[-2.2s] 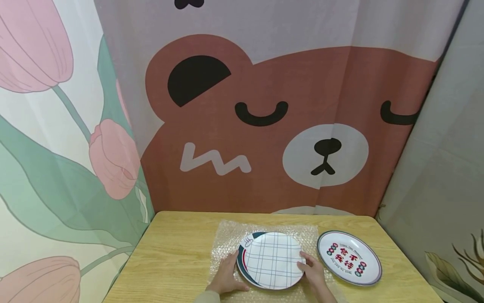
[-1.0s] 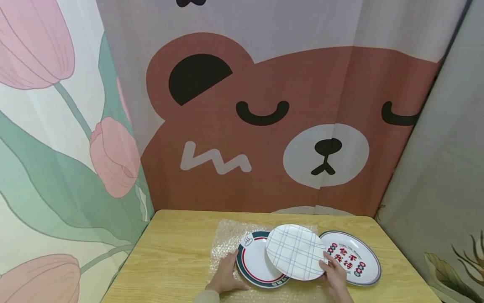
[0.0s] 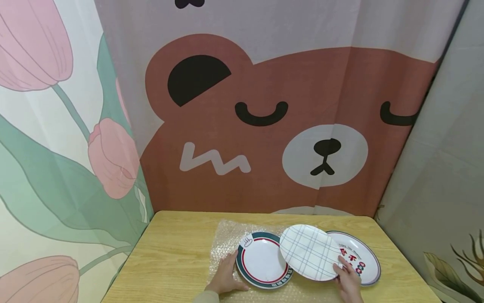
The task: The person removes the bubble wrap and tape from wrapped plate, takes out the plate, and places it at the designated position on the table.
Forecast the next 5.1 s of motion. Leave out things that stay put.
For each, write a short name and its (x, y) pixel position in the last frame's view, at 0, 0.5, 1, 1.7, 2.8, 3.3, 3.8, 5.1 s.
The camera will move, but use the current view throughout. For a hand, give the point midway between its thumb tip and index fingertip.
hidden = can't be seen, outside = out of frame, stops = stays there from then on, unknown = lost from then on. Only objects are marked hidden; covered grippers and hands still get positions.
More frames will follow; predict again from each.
white plate with plaid pattern: (312, 252) (318, 252) (324, 254) (331, 255) (341, 257) (345, 258) (348, 259) (352, 259)
right hand: (339, 260) (346, 262) (351, 265) (357, 267) (368, 272) (371, 273) (374, 273) (381, 281)

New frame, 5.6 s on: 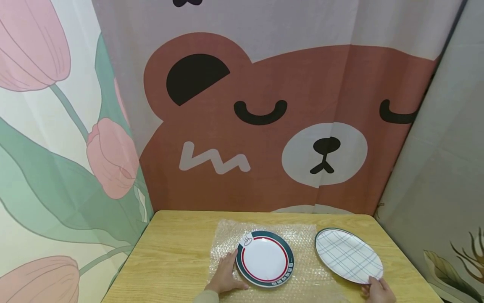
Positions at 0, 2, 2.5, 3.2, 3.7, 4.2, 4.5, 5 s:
right hand: (379, 280) (380, 279) (372, 271) (363, 265) (356, 264) (344, 260) (337, 260) (326, 265)

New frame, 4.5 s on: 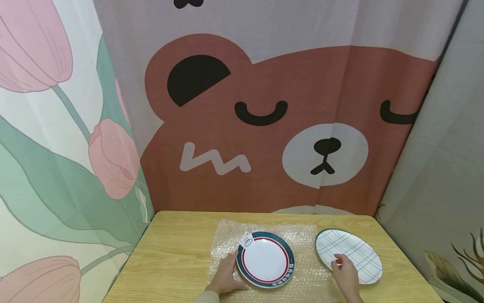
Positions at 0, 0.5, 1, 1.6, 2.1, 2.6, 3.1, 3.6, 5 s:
right hand: (338, 261) (326, 265) (316, 268) (310, 267) (307, 265) (303, 265) (299, 266) (295, 267) (290, 268)

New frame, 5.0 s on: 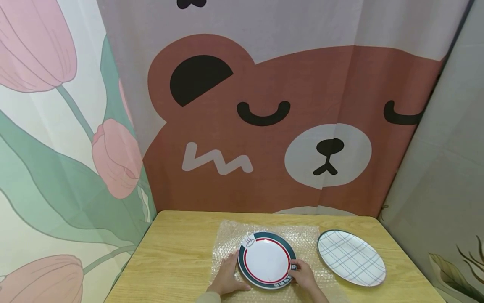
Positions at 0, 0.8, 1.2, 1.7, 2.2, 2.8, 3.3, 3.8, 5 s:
plate with teal rim and red ring: (267, 260) (267, 261) (270, 260) (276, 256) (284, 253) (290, 252) (297, 252) (304, 251) (318, 251)
right hand: (292, 269) (293, 266) (297, 264) (303, 262) (312, 261) (318, 262) (324, 263) (329, 262) (344, 266)

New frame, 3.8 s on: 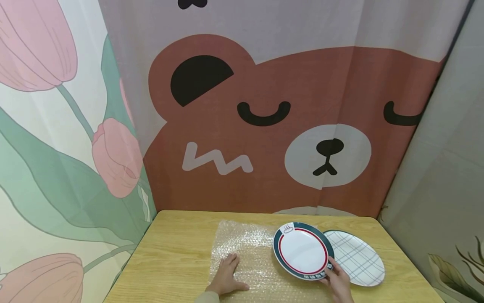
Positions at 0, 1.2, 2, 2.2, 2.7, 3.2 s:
plate with teal rim and red ring: (303, 251) (317, 251) (327, 253) (330, 253) (334, 253) (339, 252)
right hand: (329, 262) (343, 266) (353, 270) (355, 270) (358, 270) (363, 269)

